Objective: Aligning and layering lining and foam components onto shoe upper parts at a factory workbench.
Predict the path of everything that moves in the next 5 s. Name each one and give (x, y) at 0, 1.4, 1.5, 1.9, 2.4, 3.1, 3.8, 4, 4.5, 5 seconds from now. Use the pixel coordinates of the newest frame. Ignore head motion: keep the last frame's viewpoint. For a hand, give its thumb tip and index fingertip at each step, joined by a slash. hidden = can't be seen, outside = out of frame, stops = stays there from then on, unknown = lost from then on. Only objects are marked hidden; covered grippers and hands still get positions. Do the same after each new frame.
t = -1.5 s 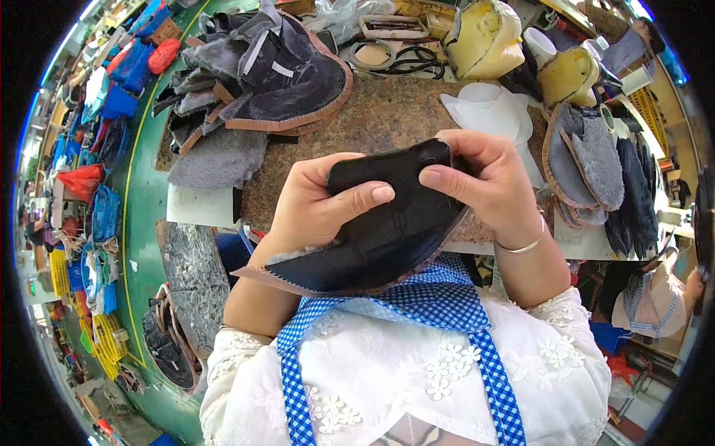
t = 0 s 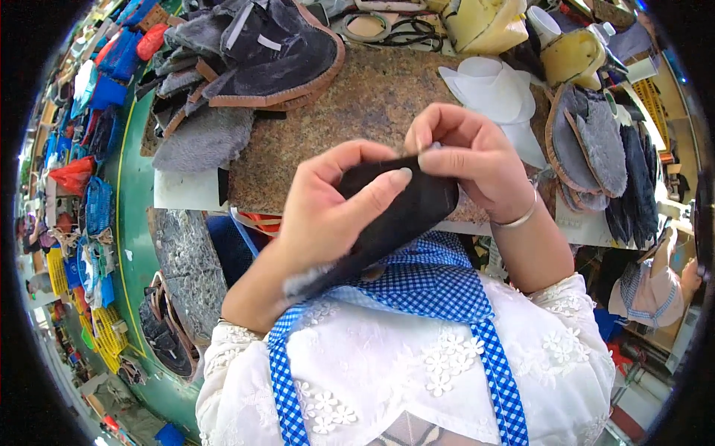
black shoe upper with grey fur lining: (385, 223) (592, 136) stops
black shoe upper with grey fur lining: (277, 56) (320, 90) (316, 96) (344, 118) (384, 150) (382, 142) (381, 149) (384, 157) (387, 164) (381, 248)
white crescent insert: hidden hidden hidden hidden (546, 87) (391, 182) (382, 192) (384, 203) (391, 208) hidden
left hand: (402, 181)/(395, 162) (280, 104)/(277, 83) (292, 121)/(297, 103) (275, 89)/(253, 64) (389, 203)/(396, 171) (352, 177)/(345, 148) (356, 110)/(339, 93) (356, 118)/(346, 109) (350, 136)/(358, 115) (348, 163)/(349, 150)
right hand: (427, 164)/(424, 145) (475, 107)/(483, 101) (473, 107)/(483, 104) (473, 104)/(479, 104) (562, 81)/(563, 85) (422, 175)/(435, 139) (410, 117)/(418, 104) (410, 114)/(415, 108) (419, 129)/(414, 119) (433, 142)/(419, 126)

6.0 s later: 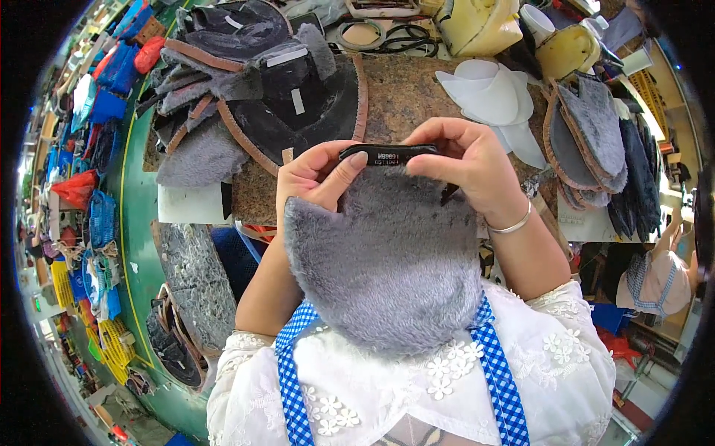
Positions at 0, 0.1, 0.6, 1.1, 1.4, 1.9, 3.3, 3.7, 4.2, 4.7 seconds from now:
black shoe upper with grey fur lining: (389, 251) (389, 251) (393, 189) (398, 190) (397, 187) (444, 134) (595, 129) stops
black shoe upper with grey fur lining: (297, 111) (297, 111) (297, 111) (297, 111) (297, 111) (297, 111) (354, 159) (353, 156) (353, 156) (363, 163)
white crescent insert: hidden hidden hidden hidden hidden hidden (533, 79) (385, 181) (376, 204) (375, 205)
left hand: (362, 158)/(364, 148) (362, 159)/(365, 148) (307, 148)/(312, 144) (341, 184)/(322, 152) (344, 175)/(326, 150) (279, 85)/(252, 62) (386, 200)/(386, 162) (350, 193)/(350, 168) (349, 211)/(329, 177) (333, 131)/(321, 121)
right hand: (411, 164)/(410, 148) (417, 159)/(414, 146) (455, 135)/(473, 108) (450, 168)/(467, 131) (445, 169)/(453, 128) (511, 189)/(518, 164) (539, 121)/(545, 103) (425, 146)/(427, 137) (415, 179)/(414, 168) (397, 121)/(400, 106)

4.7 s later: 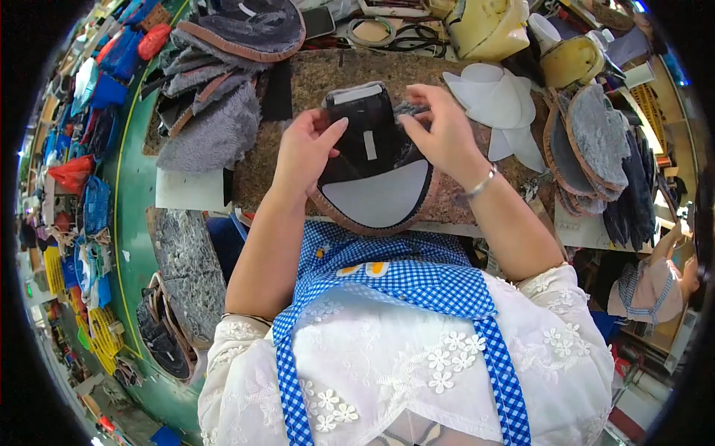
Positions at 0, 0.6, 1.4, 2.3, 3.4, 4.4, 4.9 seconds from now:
black shoe upper with grey fur lining: (370, 154) (377, 164) (386, 258) (391, 231) (398, 175) (588, 141) (589, 132)
black shoe upper with grey fur lining: (246, 25) (246, 25) (246, 25) (246, 25) (246, 25) (263, 25) (270, 30)
white crescent insert: (377, 197) (379, 214) hidden hidden hidden hidden hidden
left hand: (340, 123)/(328, 113) (347, 133)/(355, 117) (366, 174)/(363, 141) (350, 137)/(357, 131) (361, 176)/(358, 153) (222, 13)/(195, 13) (233, 12)/(204, 10)
right hand: (403, 117)/(406, 103) (408, 136)/(405, 118) (400, 164)/(402, 153) (413, 132)/(409, 124) (431, 172)/(428, 148) (568, 133)/(590, 126) (496, 103)/(514, 92)

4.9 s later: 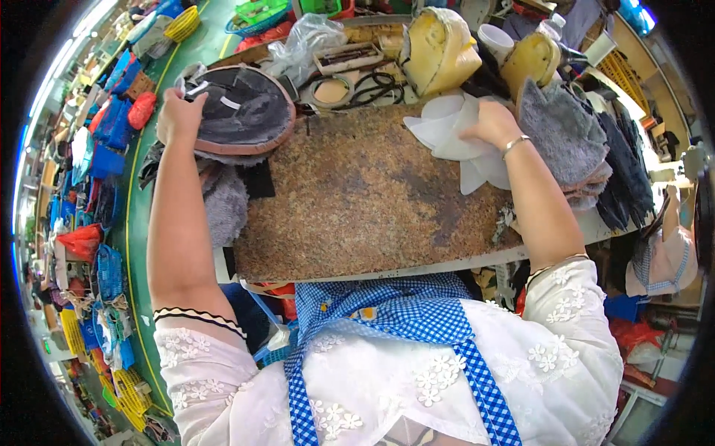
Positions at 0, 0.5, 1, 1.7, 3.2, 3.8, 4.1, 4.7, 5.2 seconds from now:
black shoe upper with grey fur lining: (240, 109) (267, 101) (359, 218) (348, 218) (348, 218) (358, 239) (357, 243) (363, 183) (368, 331)
white crescent insert: hidden (455, 132) (463, 133) (446, 135) (353, 252) (367, 277) (370, 284) (375, 283) hidden
left hand: (204, 96)/(178, 96) (242, 104)/(234, 95) (348, 229)/(339, 189) (352, 233)/(345, 205) (318, 237)/(301, 219) (327, 214)/(329, 198) (316, 218)/(322, 201) (317, 234)/(324, 225) (321, 233)/(327, 234)
right hand: (465, 131)/(480, 115) (468, 139)/(484, 112) (489, 118)/(493, 112) (473, 168)/(471, 164) (394, 251)/(382, 236) (380, 194)/(378, 185) (378, 202)/(368, 196) (395, 214)/(382, 201) (376, 237)/(374, 222)

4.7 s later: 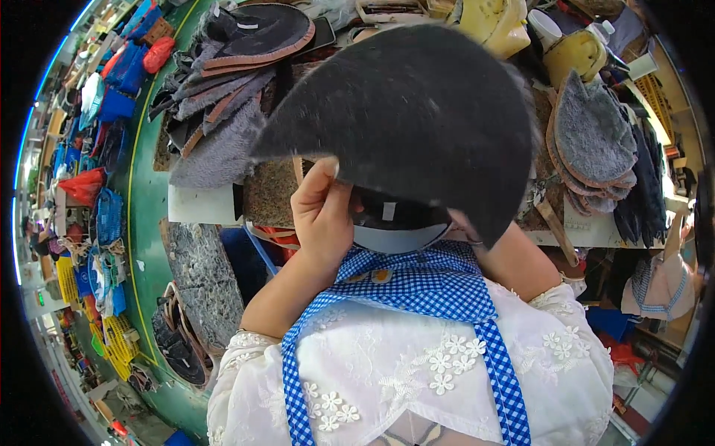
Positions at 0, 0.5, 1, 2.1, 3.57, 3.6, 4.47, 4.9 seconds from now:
black shoe upper with grey fur lining: (402, 128) (388, 290) (385, 279) (401, 197) (415, 152) (431, 144) (592, 119) (592, 119)
black shoe upper with grey fur lining: (257, 33) (257, 33) (257, 33) (257, 33) (257, 33) (257, 33) (383, 154) (371, 150)
left hand: (344, 175)/(353, 166) (352, 172)/(358, 174) (360, 177)/(371, 168) (351, 136)/(344, 129) (304, 72)/(281, 59) (273, 48)/(243, 37) (336, 100)/(330, 67) (424, 195)/(433, 166)
right hand: (430, 167)/(419, 151) (412, 185)/(411, 169) (413, 191)/(412, 172) (419, 122)/(419, 114) (461, 209)/(441, 181) (492, 187)/(482, 158) (475, 108)/(474, 78) (477, 113)/(479, 85)

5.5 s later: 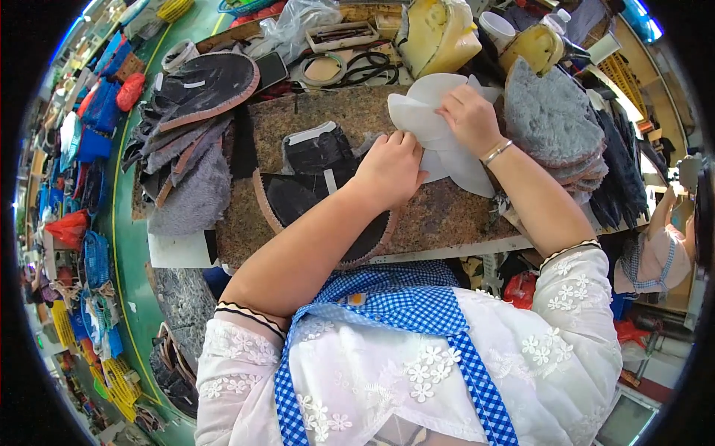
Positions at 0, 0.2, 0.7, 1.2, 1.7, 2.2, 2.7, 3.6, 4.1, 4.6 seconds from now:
black shoe upper with grey fur lining: (315, 181) (315, 181) (315, 181) (315, 181) (315, 181) (338, 214) (339, 174) (351, 286) (348, 287) (345, 286)
white crescent insert: (425, 120) (420, 115) (432, 95) (340, 231) (343, 234) (352, 254) (354, 264) hidden hidden hidden
left hand: (422, 176)/(412, 151) (422, 175)/(413, 154) (412, 158)/(407, 143) (311, 230)/(294, 210) (303, 220)/(276, 195) (315, 187)/(320, 166) (313, 215)/(312, 202) (309, 200)/(312, 188) (302, 197)/(304, 186) (309, 209)/(309, 186)
right hand: (440, 114)/(445, 108) (439, 108)/(449, 106) (463, 94)/(458, 98) (359, 217)/(363, 198) (366, 186)/(367, 151) (360, 162)/(357, 160) (375, 178)/(366, 158) (363, 197)/(362, 183) stops

